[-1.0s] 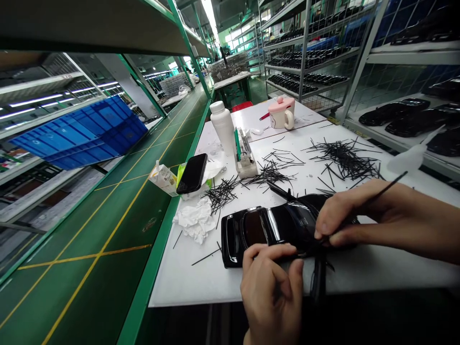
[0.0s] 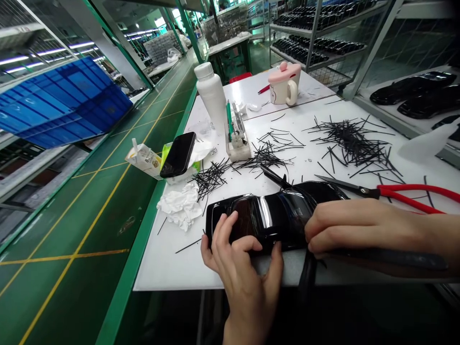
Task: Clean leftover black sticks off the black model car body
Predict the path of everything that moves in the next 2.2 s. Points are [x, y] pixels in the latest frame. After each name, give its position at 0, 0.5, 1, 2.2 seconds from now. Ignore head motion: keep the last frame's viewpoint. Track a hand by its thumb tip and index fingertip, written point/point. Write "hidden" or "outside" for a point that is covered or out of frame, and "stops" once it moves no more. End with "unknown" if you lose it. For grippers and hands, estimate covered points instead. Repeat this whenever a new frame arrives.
black model car body: [277, 218] [276, 219] [275, 221] [268, 225]
black tweezers: [385, 258] [379, 248] [374, 249] [352, 231]
left hand: [267, 241]/[262, 251] [266, 242]/[263, 254] [267, 243]/[265, 257] [267, 246]/[263, 261]
right hand: [341, 266]/[317, 265] [321, 255]/[312, 260] [321, 256]/[310, 261] [307, 245]/[307, 250]

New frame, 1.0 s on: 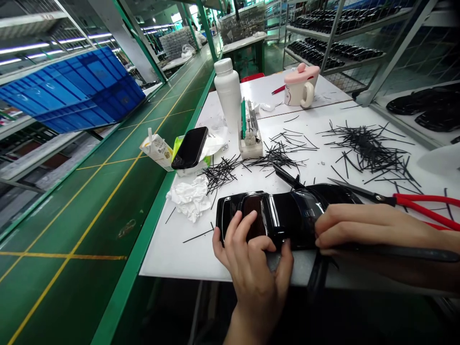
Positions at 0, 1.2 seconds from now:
black tweezers: [394, 252] [371, 233]
right hand: [334, 256]/[323, 260] [319, 244]/[320, 248]

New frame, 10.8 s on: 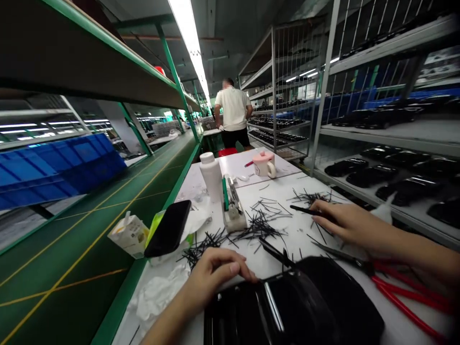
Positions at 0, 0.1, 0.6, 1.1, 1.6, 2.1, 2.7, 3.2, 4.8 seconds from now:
black model car body: [291, 309] [289, 321] [288, 332] [281, 335] [279, 334] [280, 333] [280, 328] [280, 330] hidden
black tweezers: [311, 212] [309, 215] [310, 226] stops
thin metal pick tool: hidden hidden [231, 199] [236, 188] [316, 258] [350, 340] outside outside hidden
left hand: [244, 261]/[250, 280] [244, 261]/[251, 279] [245, 261]/[254, 274] [247, 264]/[255, 276] [248, 265]/[256, 275] [249, 262]/[257, 271] stops
right hand: [316, 217]/[312, 216] [316, 220]/[314, 220] [228, 206]/[229, 201] [234, 179]/[242, 184] [318, 221]/[341, 245] [352, 304]/[374, 330] outside outside unknown

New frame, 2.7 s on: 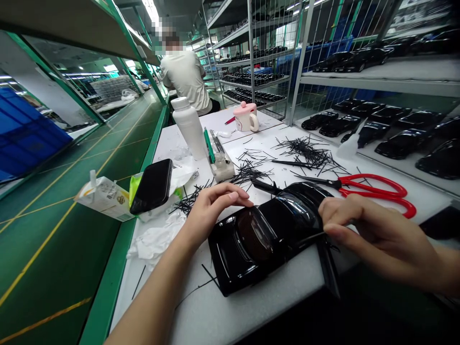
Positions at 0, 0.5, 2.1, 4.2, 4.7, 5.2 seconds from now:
black tweezers: [290, 164] [290, 164] [290, 164] [320, 196] [308, 175] [337, 195]

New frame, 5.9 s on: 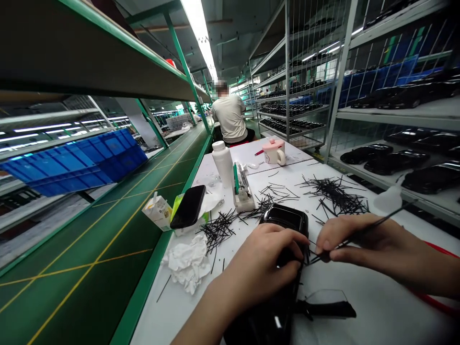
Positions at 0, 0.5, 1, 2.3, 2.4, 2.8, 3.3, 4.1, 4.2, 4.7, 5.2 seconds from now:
black model car body: [273, 283] [271, 256] stops
black tweezers: [363, 231] hidden hidden hidden hidden hidden hidden [316, 210] stops
thin black trim strip: [313, 251] [314, 242] [327, 260] [304, 243] [304, 244] [306, 235] [311, 243] [311, 242] [311, 242] [307, 240] [311, 239]
left hand: [295, 264]/[313, 256] [300, 264]/[306, 227] [314, 282]/[321, 239] [296, 245]/[299, 234] [298, 248]/[301, 237] [301, 251]/[303, 237] [297, 238]/[291, 219] [301, 243]/[296, 223] [301, 244]/[297, 224] [303, 245]/[298, 229] [301, 249]/[301, 239]

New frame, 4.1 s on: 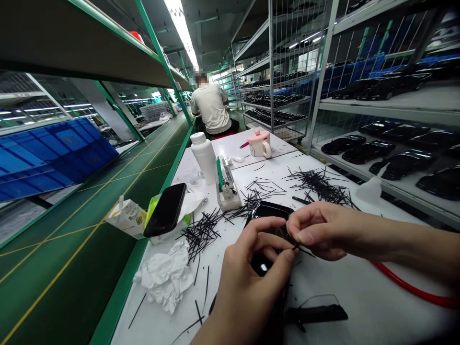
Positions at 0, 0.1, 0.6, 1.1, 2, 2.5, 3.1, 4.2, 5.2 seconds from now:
black model car body: [263, 264] [263, 264] [263, 264] [263, 264] [263, 295] [262, 301] [262, 299] [260, 308] [259, 304]
thin black trim strip: [303, 249] [302, 249] [298, 246] [301, 244] [290, 255] [296, 274] [295, 273] hidden hidden
left hand: [291, 250]/[285, 226] [292, 251]/[286, 227] [293, 252]/[287, 233] [290, 254]/[290, 244] [284, 262]/[288, 249] [280, 267]/[286, 251] [280, 265]/[285, 253] [273, 246]/[278, 236] [298, 284]/[313, 281]
right hand: [296, 241]/[300, 245] [296, 243]/[300, 246] [295, 253]/[295, 247] [306, 243]/[315, 249] [295, 260]/[298, 264] [309, 281]/[305, 288] [303, 286]/[302, 289] [297, 298]/[286, 297] [324, 274]/[314, 282]

